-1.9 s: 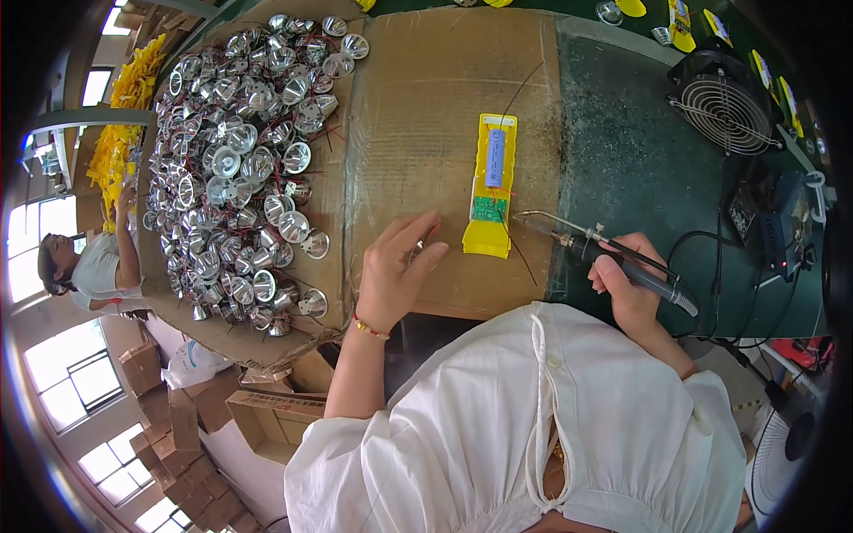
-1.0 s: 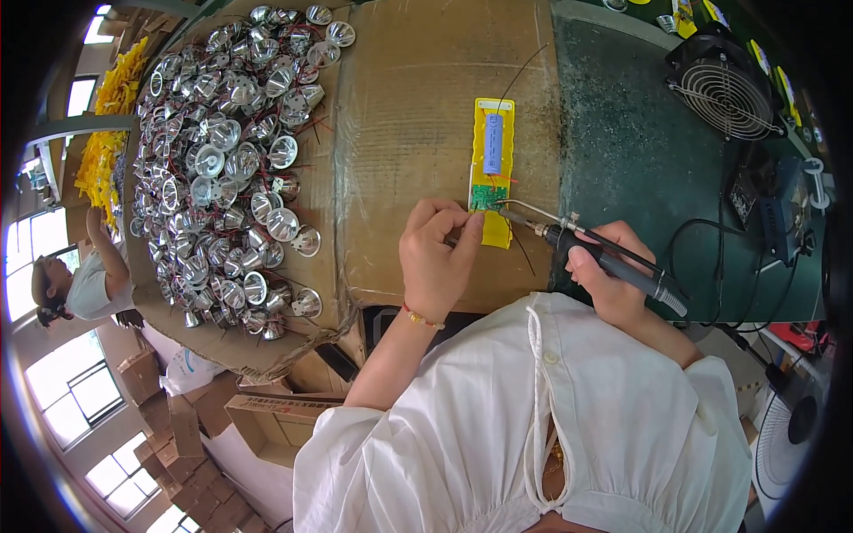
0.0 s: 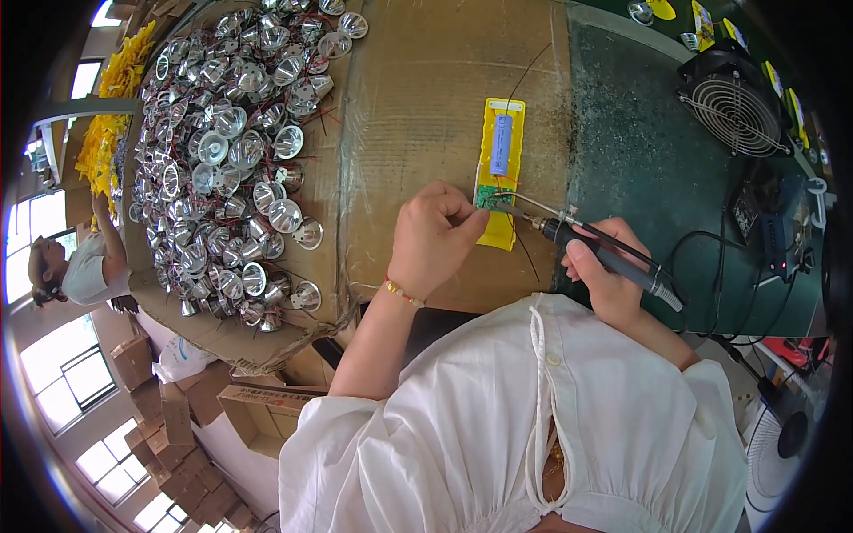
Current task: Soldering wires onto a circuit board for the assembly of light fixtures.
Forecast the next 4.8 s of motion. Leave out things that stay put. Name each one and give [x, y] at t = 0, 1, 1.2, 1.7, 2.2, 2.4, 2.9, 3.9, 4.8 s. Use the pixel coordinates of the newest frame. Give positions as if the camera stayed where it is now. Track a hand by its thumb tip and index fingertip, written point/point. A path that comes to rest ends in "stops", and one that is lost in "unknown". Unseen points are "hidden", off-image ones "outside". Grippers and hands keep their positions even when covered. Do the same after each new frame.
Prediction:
soldering iron with solder feeder: [602, 253] [660, 243] [655, 225] [653, 241] [662, 234] [662, 235] [670, 212] [625, 222] [619, 209]
yellow housing with battery and circuit board: [500, 172] [512, 146] [585, 38] outside outside stops
yellow housing with battery and circuit board: hidden outside outside outside outside outside [475, 88] [493, 117] [493, 117]
yellow housing with battery and circuit board: hidden outside outside outside outside outside [430, 54] [427, 64] [427, 64]
silver reflector cup with wires: hidden [461, 238] [538, 102] outside outside stops
left hand: [479, 211]/[469, 216] [456, 190]/[449, 184] [505, 64]/[497, 73] outside outside outside [451, 121]/[445, 120] [389, 158]/[385, 156] [485, 158]/[477, 164]
right hand: [572, 242]/[579, 233] [645, 222]/[647, 217] [641, 205]/[642, 202] [630, 228]/[639, 222] [647, 221]/[654, 218] [645, 219]/[651, 218] [660, 199]/[661, 193] [593, 208]/[602, 197] [586, 190]/[591, 183]

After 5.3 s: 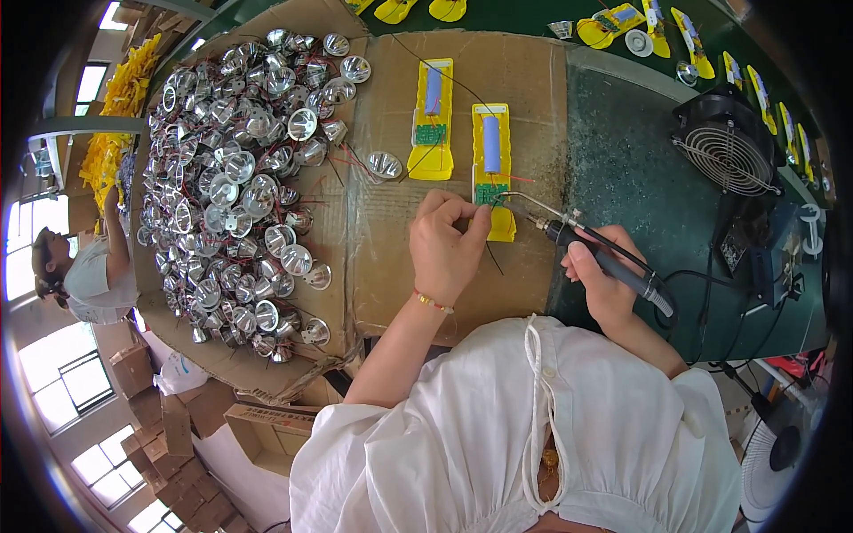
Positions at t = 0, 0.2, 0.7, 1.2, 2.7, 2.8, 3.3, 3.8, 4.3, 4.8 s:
soldering iron with solder feeder: [604, 259] [605, 255] [598, 248] [621, 254] [644, 261] [641, 263] [605, 281] [600, 273] [610, 281] [607, 283]
yellow housing with battery and circuit board: [493, 171] [493, 171] [493, 171] [488, 172] outside stops
silver reflector cup with wires: [384, 167] [384, 167] [384, 167] [384, 167] [380, 172] [383, 175] [403, 201] [424, 229] [445, 258] [457, 256]
left hand: [485, 208]/[477, 212] [482, 210]/[476, 213] [480, 213]/[473, 216] [477, 213]/[471, 215] [357, 157]/[344, 151] [366, 162]/[363, 158] [478, 239]/[471, 240] [479, 240]/[473, 243] [478, 241]/[472, 238] [492, 244]/[485, 242]
right hand: [573, 244]/[580, 237] [570, 240]/[576, 234] [570, 233]/[573, 227] [600, 239]/[602, 230] [630, 246]/[630, 239] [626, 252]/[627, 244] [572, 268]/[578, 259] [572, 259]/[574, 254] [583, 267]/[585, 259] [575, 272]/[579, 263]

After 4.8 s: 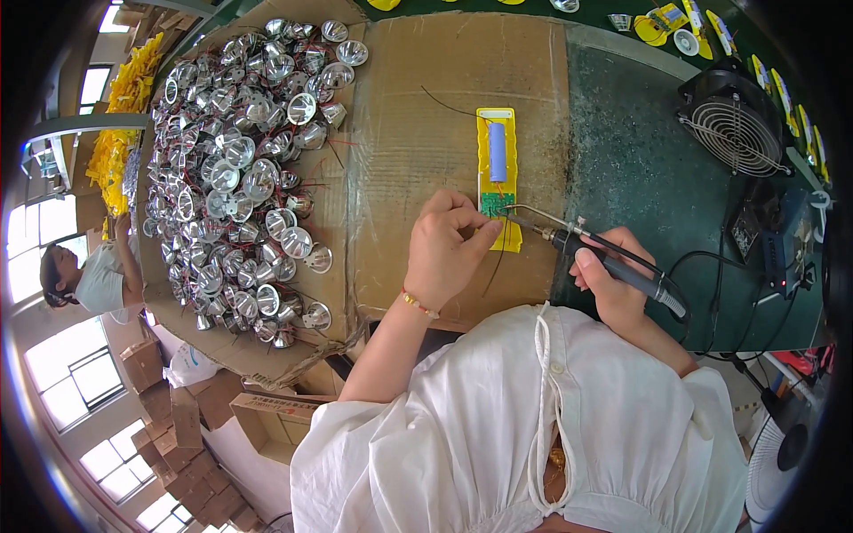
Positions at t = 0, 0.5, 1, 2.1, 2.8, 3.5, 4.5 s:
soldering iron with solder feeder: [613, 264] [634, 258] [653, 245] [644, 241] [655, 249] [623, 256] [637, 252]
yellow housing with battery and circuit board: [498, 180] [495, 177] [522, 137] outside stops
yellow housing with battery and circuit board: outside outside outside [457, 61] [506, 153] stops
yellow housing with battery and circuit board: outside outside outside [419, 57] [414, 85] stops
silver reflector cup with wires: [462, 233] [481, 228] [503, 222] [616, 1] stops
left hand: [494, 224]/[487, 223] [491, 221]/[484, 220] [485, 188]/[480, 192] [437, 84]/[435, 84] [344, 143]/[344, 140] [493, 192]/[485, 191] [484, 199]/[481, 192]
right hand: [580, 252]/[584, 243] [608, 240]/[610, 232] [635, 225]/[636, 221] [626, 227]/[630, 223] [637, 230]/[640, 223] [589, 236]/[598, 227] [608, 231]/[610, 223]

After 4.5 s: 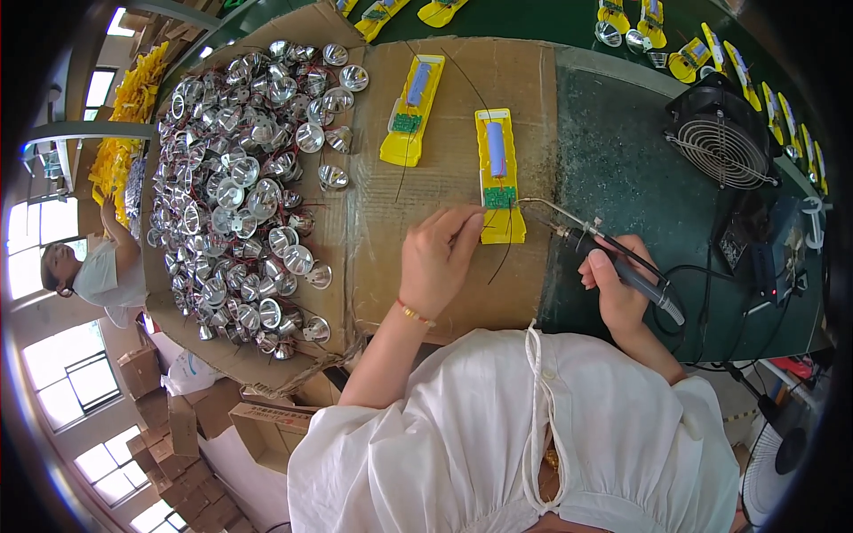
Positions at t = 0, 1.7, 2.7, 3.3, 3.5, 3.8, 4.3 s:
soldering iron with solder feeder: [622, 269] [628, 259] [654, 252] [646, 274] [640, 276] [619, 285] [603, 291]
yellow housing with battery and circuit board: [412, 109] [412, 109] [487, 186] [493, 198] stops
silver reflector cup with wires: hidden hidden hidden hidden hidden [385, 201] [456, 256]
silver reflector cup with wires: hidden hidden hidden hidden hidden [413, 145] [421, 169]
silver reflector cup with wires: hidden hidden hidden hidden hidden [398, 170] [446, 202]
left hand: [476, 220]/[473, 214] [491, 213]/[470, 184] [502, 195]/[488, 134] [347, 115]/[341, 116] [351, 124]/[340, 121] [378, 176]/[379, 175] [480, 241]/[477, 238]
right hand: [594, 249]/[597, 242] [602, 241]/[605, 234] [636, 232]/[634, 229] [621, 251]/[622, 245] [611, 254]/[613, 249] [594, 271]/[599, 262] [567, 277]/[576, 266]

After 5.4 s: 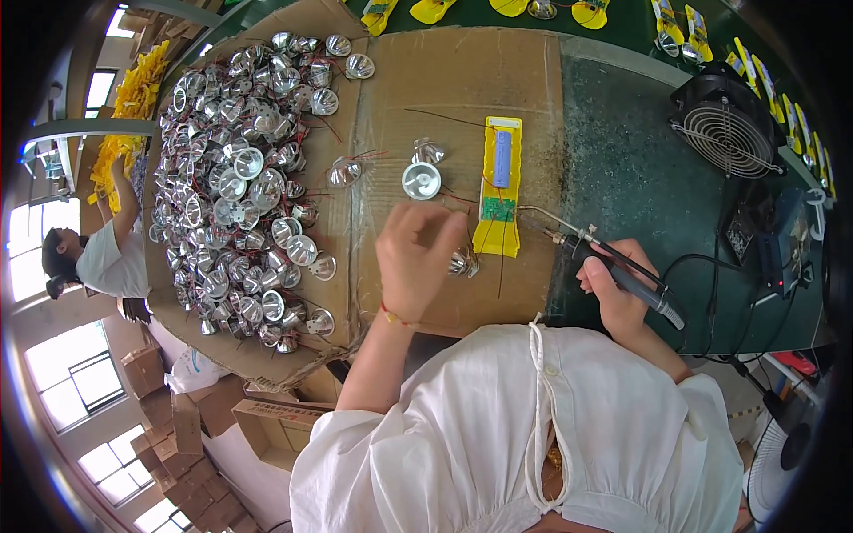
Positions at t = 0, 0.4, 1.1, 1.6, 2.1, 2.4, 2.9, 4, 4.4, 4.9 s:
soldering iron with solder feeder: [620, 276] [614, 274] [617, 274] [619, 273] [616, 274] [606, 267] [612, 260] [640, 253] [638, 254] [630, 257]
yellow housing with battery and circuit board: [500, 187] [500, 187] [500, 187] [500, 187] [500, 187] [500, 187] [500, 187] outside outside outside
silver reflector cup with wires: [464, 263] [462, 249] hidden hidden [469, 264] hidden hidden [515, 12] [537, 3] outside
left hand: [461, 222]/[450, 215] [487, 234]/[481, 232] [487, 228]/[482, 229] [485, 226]/[479, 226] [478, 224]/[473, 223] [484, 224]/[480, 226] [486, 224]/[481, 229] outside/[489, 0] outside outside
right hand: [588, 259]/[593, 249] [580, 261]/[586, 251] [586, 258]/[591, 249] [587, 258]/[592, 248] [586, 259]/[591, 250] [570, 252]/[577, 243] [577, 243]/[582, 239] [618, 234]/[624, 232] [611, 242]/[622, 235] [605, 243]/[614, 236]

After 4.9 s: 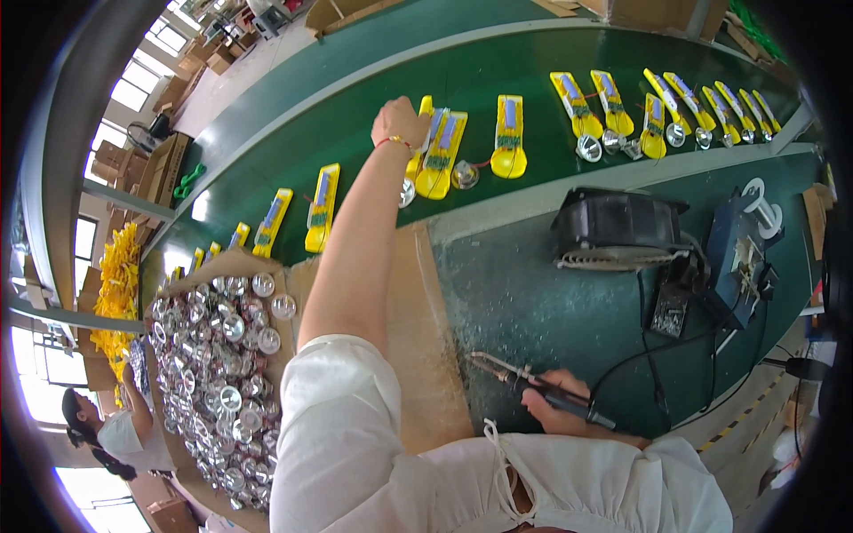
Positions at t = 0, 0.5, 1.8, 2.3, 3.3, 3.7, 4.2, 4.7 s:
yellow housing with battery and circuit board: [421, 133] [427, 146] [481, 129] stops
silver reflector cup with wires: [405, 193] [436, 172] stops
small white plastic piece: hidden [445, 111] hidden [412, 106] [443, 108] hidden hidden hidden
left hand: [428, 117]/[407, 109] [422, 121]/[415, 109] [378, 81]/[377, 74] [410, 97]/[398, 108] [442, 99]/[432, 120] [463, 88]/[437, 87] [455, 107]/[449, 104] [475, 121]/[454, 102]

